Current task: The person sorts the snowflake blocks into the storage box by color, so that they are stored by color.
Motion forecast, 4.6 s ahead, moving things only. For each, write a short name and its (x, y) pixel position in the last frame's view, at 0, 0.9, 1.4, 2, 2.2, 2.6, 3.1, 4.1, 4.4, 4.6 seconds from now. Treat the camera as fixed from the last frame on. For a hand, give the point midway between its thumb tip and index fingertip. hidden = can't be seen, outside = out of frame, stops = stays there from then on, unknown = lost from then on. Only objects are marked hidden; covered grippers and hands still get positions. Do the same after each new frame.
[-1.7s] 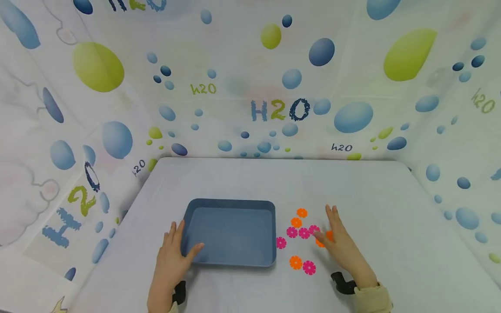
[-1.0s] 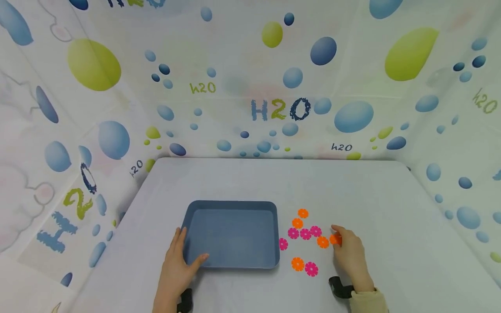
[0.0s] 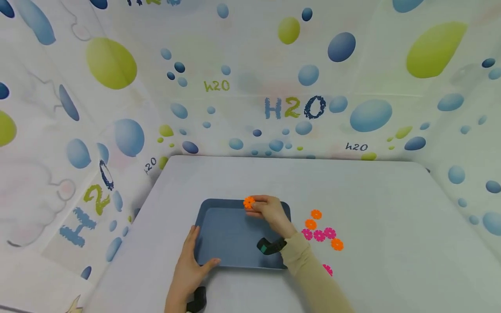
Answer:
orange snowflake block: (249, 203) (212, 213) stops
orange snowflake block: (316, 215) (316, 215) (316, 215) (316, 215) (317, 213) (319, 211) (315, 207) (235, 202) (231, 209) (228, 211)
right hand: (246, 201) (212, 212) (255, 188) (310, 206) (311, 209) (311, 211) (310, 205) (231, 206) (226, 212) (226, 213)

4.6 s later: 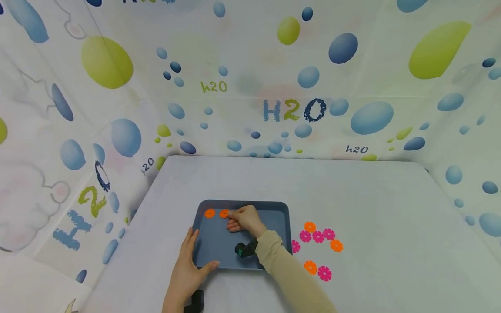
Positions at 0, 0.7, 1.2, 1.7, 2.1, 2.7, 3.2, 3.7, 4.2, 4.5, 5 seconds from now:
orange snowflake block: (310, 227) (310, 227) (310, 227) (310, 228) (304, 229) (298, 227) (289, 203) (242, 204) (242, 214) stops
right hand: (222, 215) (243, 194) (299, 202) (303, 222) (303, 225) (292, 229) (284, 207) (240, 208) (236, 214) (245, 207) (310, 207)

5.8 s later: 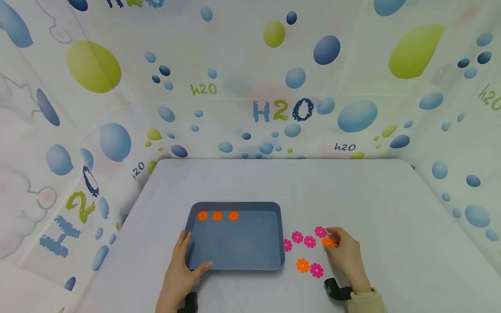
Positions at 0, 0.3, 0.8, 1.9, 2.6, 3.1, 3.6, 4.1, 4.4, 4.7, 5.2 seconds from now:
orange snowflake block: (328, 243) (331, 244) (291, 212) (248, 216) stops
orange snowflake block: (303, 265) (303, 265) (303, 265) (303, 265) (303, 265) (303, 265) (303, 263) (309, 263) (307, 257) (289, 227) (263, 212)
right hand: (322, 240) (321, 245) (286, 210) (246, 211) (285, 216) (290, 254) (291, 261) (296, 265) (296, 254) (283, 225) (260, 209)

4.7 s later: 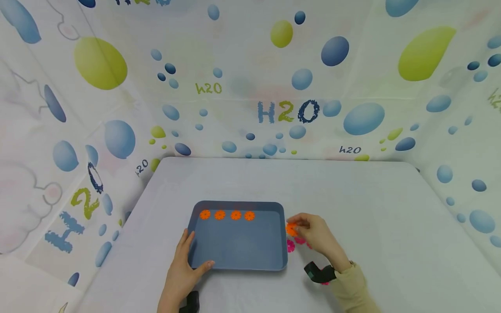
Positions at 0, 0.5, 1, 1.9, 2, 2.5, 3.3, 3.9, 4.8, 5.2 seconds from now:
orange snowflake block: (292, 229) (266, 213) (263, 216) stops
pink snowflake block: (290, 246) (290, 246) (290, 246) (290, 246) (290, 246) (290, 246) (298, 246) (234, 212) (202, 230) (202, 230)
right hand: (286, 226) (262, 210) (261, 212) (275, 205) (278, 210) (278, 236) (285, 245) (228, 206) (197, 223) (208, 212)

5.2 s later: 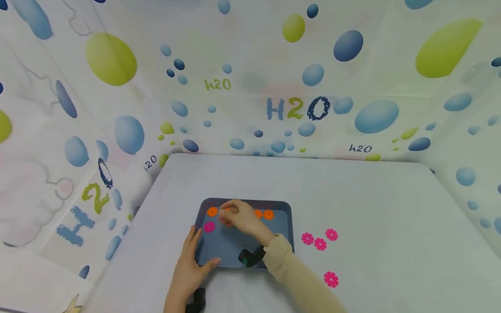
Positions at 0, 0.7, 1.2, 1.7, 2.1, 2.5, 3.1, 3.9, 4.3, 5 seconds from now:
pink snowflake block: (308, 238) (308, 238) (308, 238) (303, 238) (301, 240) (302, 240) (302, 220) (232, 218) (226, 226) (223, 226)
right hand: (215, 210) (297, 209) (300, 229) (299, 237) (292, 241) (294, 241) (296, 217) (228, 214) (224, 222) (233, 212)

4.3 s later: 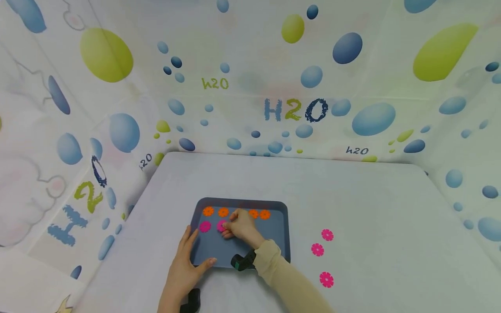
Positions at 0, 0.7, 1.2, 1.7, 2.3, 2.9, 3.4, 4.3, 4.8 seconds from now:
pink snowflake block: (327, 235) (327, 235) (327, 235) (327, 235) (327, 235) (327, 236) (328, 232) (252, 207) (234, 225)
right hand: (220, 222) (229, 213) (297, 199) (324, 219) (321, 222) (319, 234) (318, 234) (247, 208) (229, 228)

